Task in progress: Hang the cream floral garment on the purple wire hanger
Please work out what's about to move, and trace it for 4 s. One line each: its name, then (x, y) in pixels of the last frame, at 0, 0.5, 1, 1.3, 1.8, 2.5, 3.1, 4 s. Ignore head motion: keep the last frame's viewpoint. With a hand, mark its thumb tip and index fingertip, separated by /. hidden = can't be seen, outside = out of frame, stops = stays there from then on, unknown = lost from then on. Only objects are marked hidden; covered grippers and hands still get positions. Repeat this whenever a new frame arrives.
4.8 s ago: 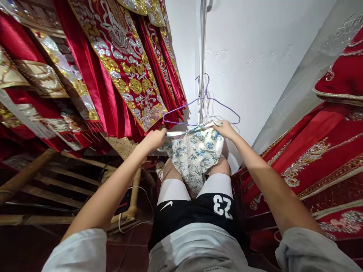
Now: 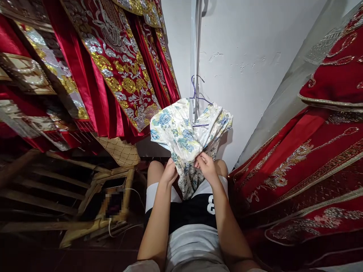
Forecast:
cream floral garment: (190, 140) (190, 140) (192, 139) (190, 138) (196, 145) (191, 143) (197, 156) (187, 154)
right hand: (196, 157)/(195, 161) (198, 154)/(198, 162) (192, 155)/(190, 161) (194, 117)/(194, 121) (197, 112)/(196, 118) (191, 146)/(189, 152) (204, 143)/(195, 149) (205, 128)/(199, 125)

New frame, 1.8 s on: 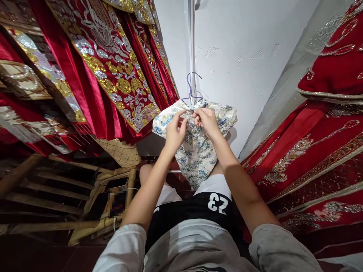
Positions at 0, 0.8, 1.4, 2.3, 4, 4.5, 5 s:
cream floral garment: (195, 144) (190, 142) (196, 155) (187, 153) (191, 134) stops
purple wire hanger: (192, 98) (192, 98) (192, 98) (192, 98) (183, 90) (191, 93) (199, 96)
left hand: (188, 121)/(189, 114) (152, 138)/(151, 140) (192, 148)/(193, 150) (166, 147)/(160, 148) (162, 100)/(160, 104) unknown
right hand: (194, 110)/(194, 117) (189, 145)/(188, 151) (203, 142)/(195, 147) (204, 126)/(198, 124) (238, 92)/(224, 97) (187, 143)/(185, 111) (222, 120)/(228, 111)

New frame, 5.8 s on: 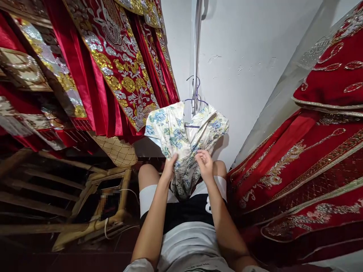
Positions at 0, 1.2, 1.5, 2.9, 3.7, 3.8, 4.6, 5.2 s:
cream floral garment: (186, 144) (189, 138) (192, 146) (192, 143) (193, 167) (192, 166) (193, 160) (187, 149)
purple wire hanger: (194, 108) (194, 108) (194, 108) (194, 108) (194, 108) (194, 108) (194, 108) (205, 113)
left hand: (182, 154)/(180, 149) (198, 164)/(199, 166) (195, 116)/(198, 114) unknown
right hand: (197, 155)/(197, 152) (205, 106)/(205, 112) (200, 110)/(199, 116) (193, 156)/(193, 161) unknown

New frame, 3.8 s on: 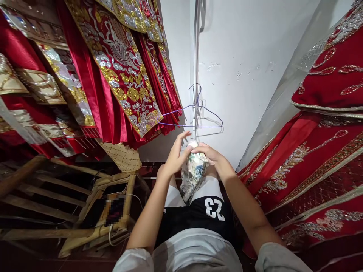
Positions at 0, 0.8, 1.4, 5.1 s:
cream floral garment: (193, 170) (195, 163) (188, 153) (189, 145)
purple wire hanger: (192, 115) (192, 115) (204, 119) (192, 107)
left hand: (193, 148)/(195, 139) (177, 165)/(175, 160) (169, 123)/(171, 121) (186, 164)/(186, 159)
right hand: (190, 151)/(190, 150) (207, 131)/(201, 127) (207, 141)/(197, 137) (196, 158)/(198, 168)

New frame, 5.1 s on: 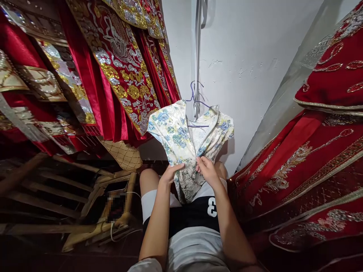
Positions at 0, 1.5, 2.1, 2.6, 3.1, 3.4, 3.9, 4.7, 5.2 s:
cream floral garment: (190, 144) (194, 142) (191, 145) (186, 143) (205, 145) (204, 158) (205, 168) (200, 153) (190, 154)
left hand: (186, 162)/(187, 158) (197, 164)/(198, 164) (192, 118)/(196, 116) (149, 120)/(150, 120) (186, 140)/(184, 143) (203, 142)/(203, 144) (198, 162)/(196, 165) (177, 146)/(173, 150) (160, 137)/(162, 139)
right hand: (196, 157)/(199, 167) (198, 122)/(197, 124) (195, 115)/(195, 121) (190, 144)/(190, 149) (211, 153)/(211, 160) (209, 144)/(203, 150) (205, 151)/(206, 145) (212, 120)/(209, 118) (209, 127)/(213, 130)

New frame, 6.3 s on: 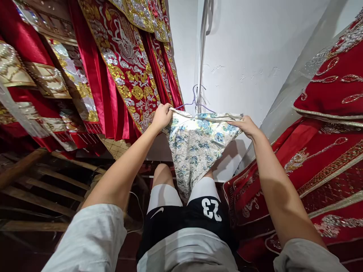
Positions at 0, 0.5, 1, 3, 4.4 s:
purple wire hanger: (196, 108) (195, 104) (194, 105) (203, 101) (198, 116)
left hand: (172, 111)/(173, 110) (174, 106)/(174, 112) (172, 111)/(173, 115) (173, 132)/(180, 134) (185, 165)/(175, 158)
right hand: (226, 122)/(227, 120) (225, 104)/(211, 112) unknown

